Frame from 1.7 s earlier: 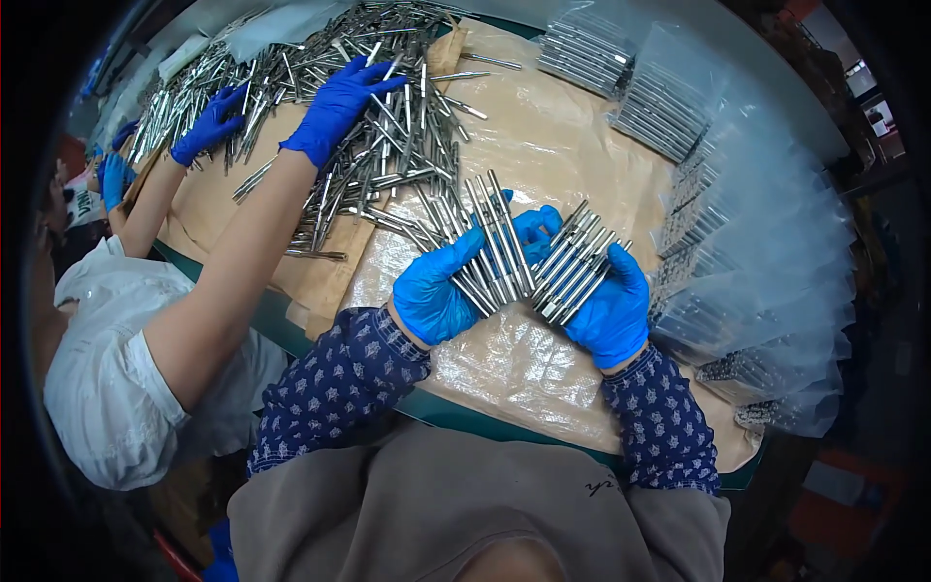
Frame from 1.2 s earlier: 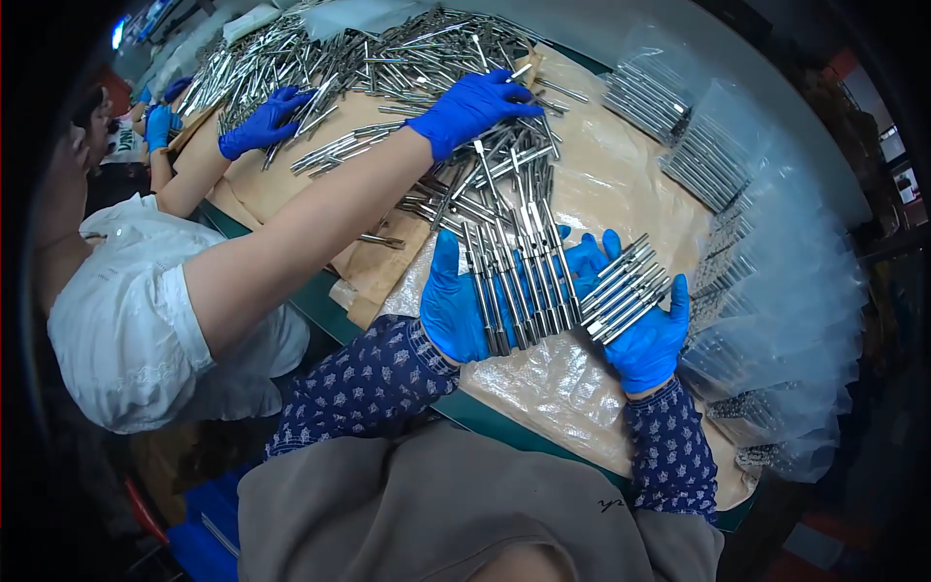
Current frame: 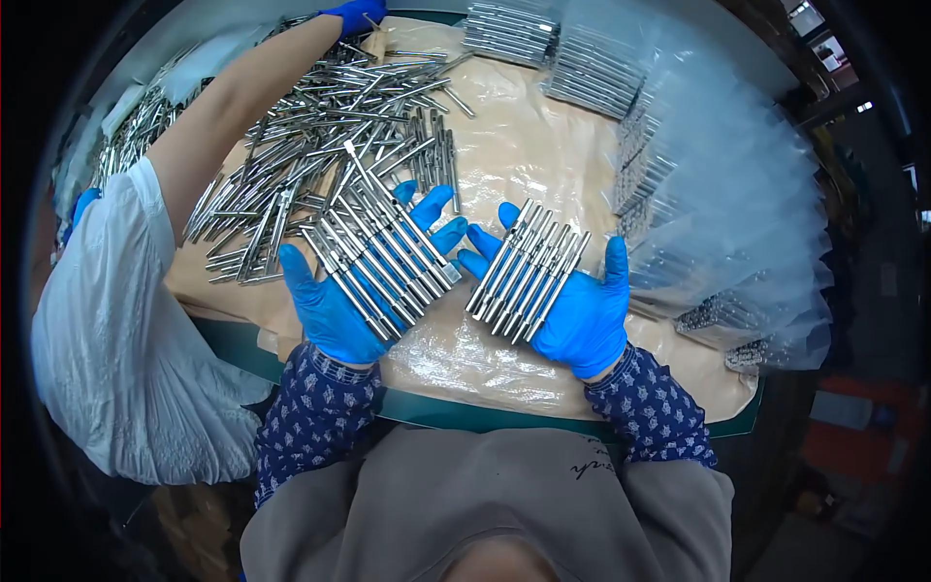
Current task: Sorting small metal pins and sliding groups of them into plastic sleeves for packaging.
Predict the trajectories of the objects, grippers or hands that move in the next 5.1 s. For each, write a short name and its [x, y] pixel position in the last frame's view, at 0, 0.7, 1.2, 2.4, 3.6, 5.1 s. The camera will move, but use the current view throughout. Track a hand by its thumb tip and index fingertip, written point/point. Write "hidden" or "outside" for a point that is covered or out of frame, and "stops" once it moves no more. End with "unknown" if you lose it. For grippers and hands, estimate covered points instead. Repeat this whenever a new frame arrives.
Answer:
bundle of steel pins: [381, 262] [378, 258] [393, 273] [416, 279] [385, 299] [419, 315]
small handful of steel pins: [528, 272] [545, 273] [548, 279] [541, 281] [530, 267] hidden
left hand: [274, 237]/[408, 186] [269, 241]/[408, 185] [298, 239]/[426, 201] [316, 251]/[445, 219] [284, 275]/[430, 223] [412, 272]/[440, 255]
right hand: [627, 230]/[503, 212] [620, 215]/[504, 201] [615, 220]/[510, 205] [608, 223]/[505, 208] [610, 228]/[509, 208] [454, 368]/[388, 311]

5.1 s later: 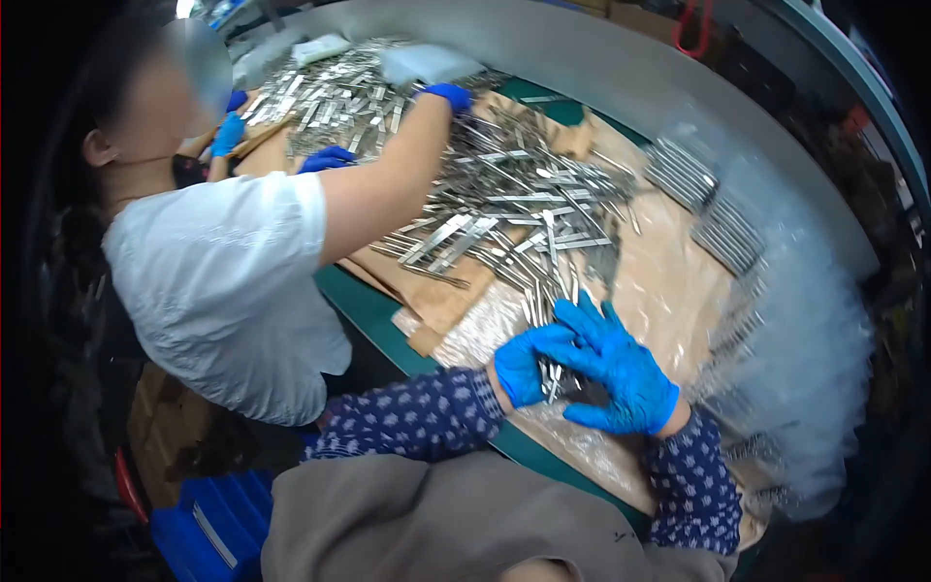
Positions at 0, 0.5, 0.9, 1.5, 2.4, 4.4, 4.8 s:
bundle of steel pins: [557, 364] [619, 351] [615, 366] [616, 364] [628, 350] [769, 363] [856, 364]
left hand: [560, 331]/[586, 328] [620, 376]/[642, 354] [598, 395]/[628, 366] [623, 390]/[655, 309] [647, 377]/[660, 360] [750, 364]/[749, 358] [719, 370]/[750, 347]
right hand: [568, 411]/[545, 348] [584, 365]/[617, 297] [580, 391]/[580, 351] [584, 364]/[595, 334] [577, 374]/[592, 332] [763, 384]/[760, 371] [855, 357]/[840, 333]

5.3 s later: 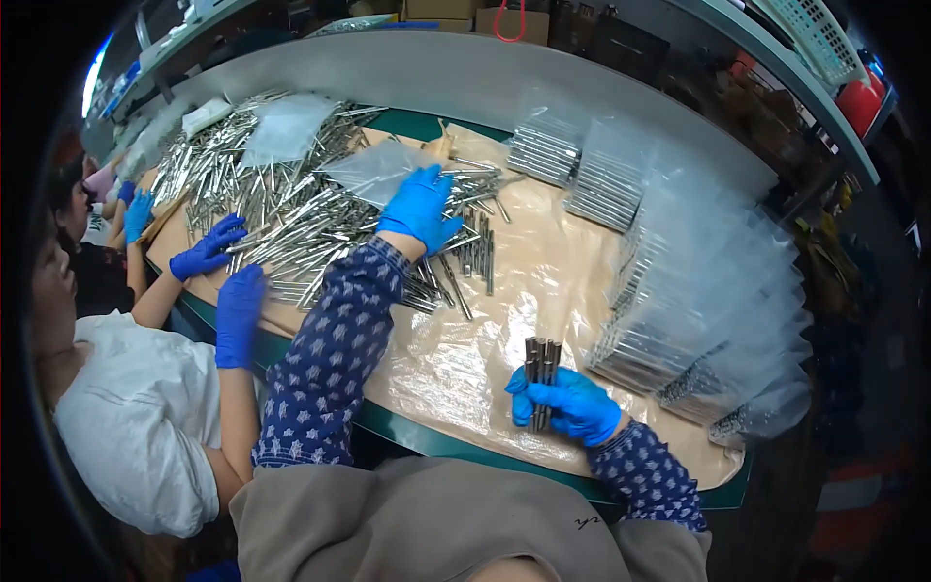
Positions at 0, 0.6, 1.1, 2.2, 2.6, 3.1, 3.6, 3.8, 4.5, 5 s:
bundle of steel pins: [541, 383] [524, 375] [541, 358] [708, 263] hidden hidden hidden hidden hidden hidden
empty clear plastic sleeve: [375, 170] [412, 209] [548, 289] [525, 282] [523, 283] [532, 278] [563, 299] [560, 264] stops
left hand: [459, 214]/[454, 182] [393, 191]/[384, 179] [504, 329]/[506, 318] [525, 338]/[523, 335] [525, 338]/[524, 334] [514, 318]/[515, 314] [547, 340]/[560, 333] [551, 317]/[562, 304] [440, 263]/[422, 216] [439, 256]/[429, 233]
right hand: [532, 386]/[511, 385] [519, 370]/[491, 371] [529, 354]/[518, 354] [702, 271]/[689, 251] [690, 299]/[672, 288] [674, 348]/[660, 322] [529, 389]/[534, 367] [541, 340]/[553, 333] [461, 231]/[461, 218] [497, 246]/[492, 245]

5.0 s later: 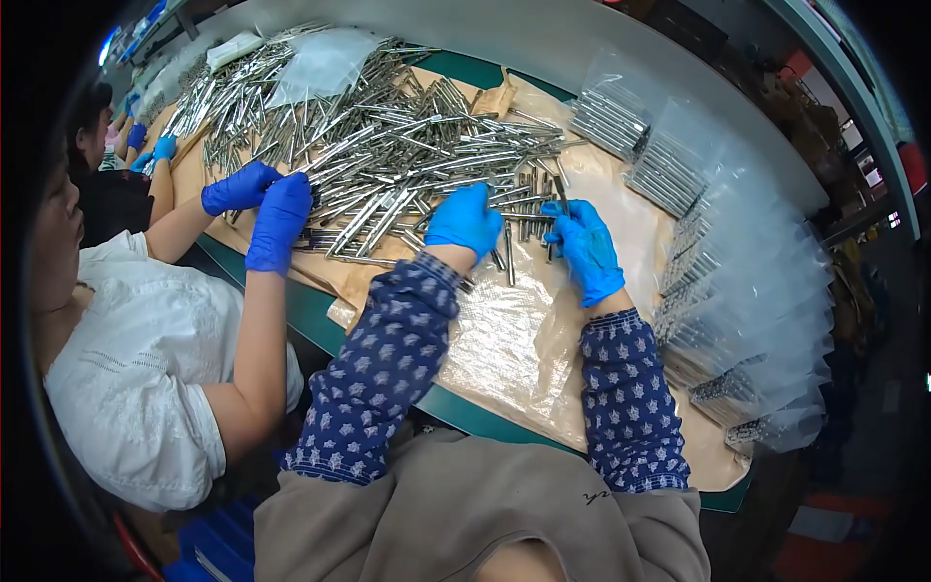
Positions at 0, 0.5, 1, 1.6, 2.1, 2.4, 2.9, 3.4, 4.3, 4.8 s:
bundle of steel pins: hidden hidden hidden [472, 243] [458, 244] [456, 248] [458, 241] [439, 246] [452, 258] [439, 249]
small handful of steel pins: [557, 215] [606, 218] [598, 214] [605, 200] [561, 233] [566, 234] [565, 213] [503, 305] [569, 254] hidden
left hand: [491, 213]/[482, 187] [512, 206]/[500, 179] [523, 215]/[510, 200] [501, 217]/[508, 204] [432, 167]/[440, 203] [434, 173]/[439, 206] [433, 168]/[442, 200] [389, 158]/[407, 178] [465, 272]/[472, 260] [427, 217]/[460, 209]
right hand: [558, 213]/[551, 210] [599, 218]/[591, 202] [588, 222]/[581, 204] [600, 212]/[597, 193] [565, 218]/[558, 214] [575, 226]/[560, 213] [570, 218]/[560, 215] [508, 298]/[498, 293] [557, 226]/[534, 232] [413, 213]/[449, 193]

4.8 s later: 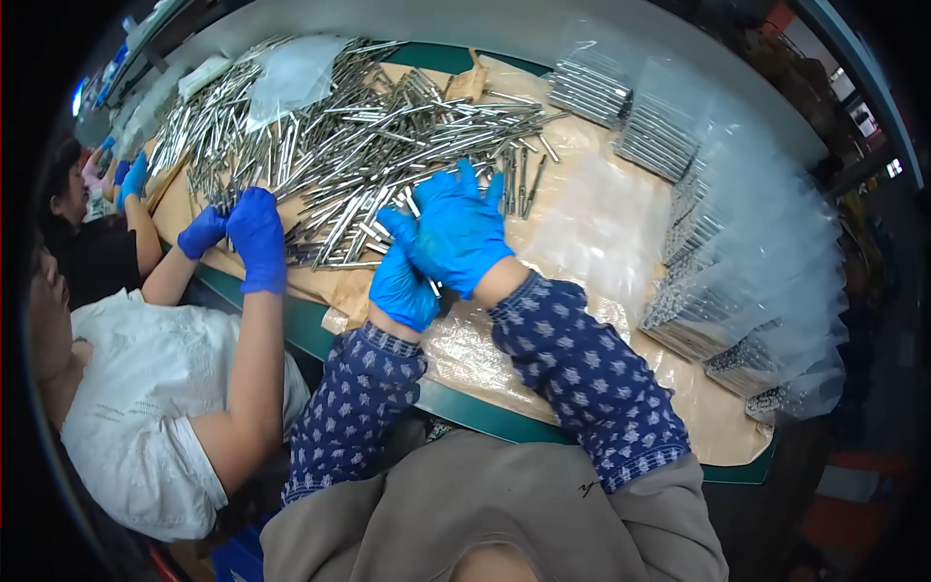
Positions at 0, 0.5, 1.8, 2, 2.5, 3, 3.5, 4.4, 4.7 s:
bundle of steel pins: [419, 247] [424, 262] [438, 272] [436, 271] [434, 271] [377, 257] [363, 258] [376, 256] [442, 265]
left hand: [402, 216]/[436, 202] [415, 216]/[418, 229] [436, 230]/[435, 234] [434, 230]/[431, 230] [428, 229]/[431, 231] [339, 211]/[342, 225] [324, 213]/[330, 228] [336, 208]/[342, 225] [412, 219]/[434, 211]
right hand: [385, 215]/[421, 187] [528, 154]/[546, 167] [518, 154]/[520, 164] [506, 171]/[517, 167] [505, 164]/[523, 165] [466, 191]/[479, 190] [422, 191]/[436, 196] [423, 246]/[435, 242] [429, 213]/[436, 220]

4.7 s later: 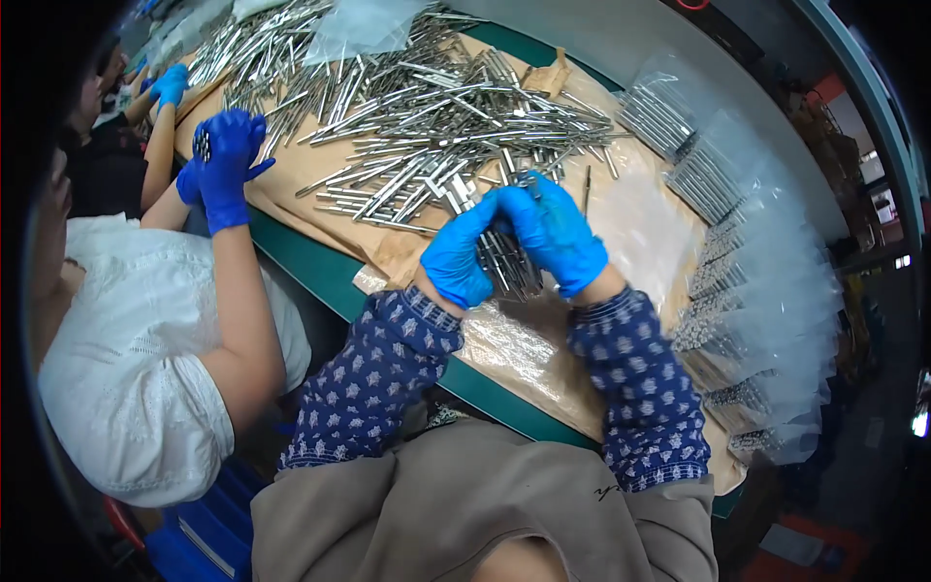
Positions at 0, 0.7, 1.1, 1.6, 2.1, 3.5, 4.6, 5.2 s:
bundle of steel pins: [498, 250] [532, 278] [556, 258] [579, 299] [579, 298] [551, 329] [584, 306] [571, 315]
left hand: [478, 198]/[500, 195] [532, 248]/[551, 241] [568, 291]/[581, 259] [562, 333]/[588, 313] [554, 302]/[561, 215] [589, 324]/[610, 315] [620, 343]/[635, 285] [596, 357]/[614, 315]
right hand: [500, 197]/[499, 205] [552, 187]/[530, 222] [561, 299]/[566, 214] [553, 334]/[554, 272] [548, 301]/[561, 277] [525, 327]/[530, 296] [535, 337]/[541, 282] [530, 351]/[549, 290]

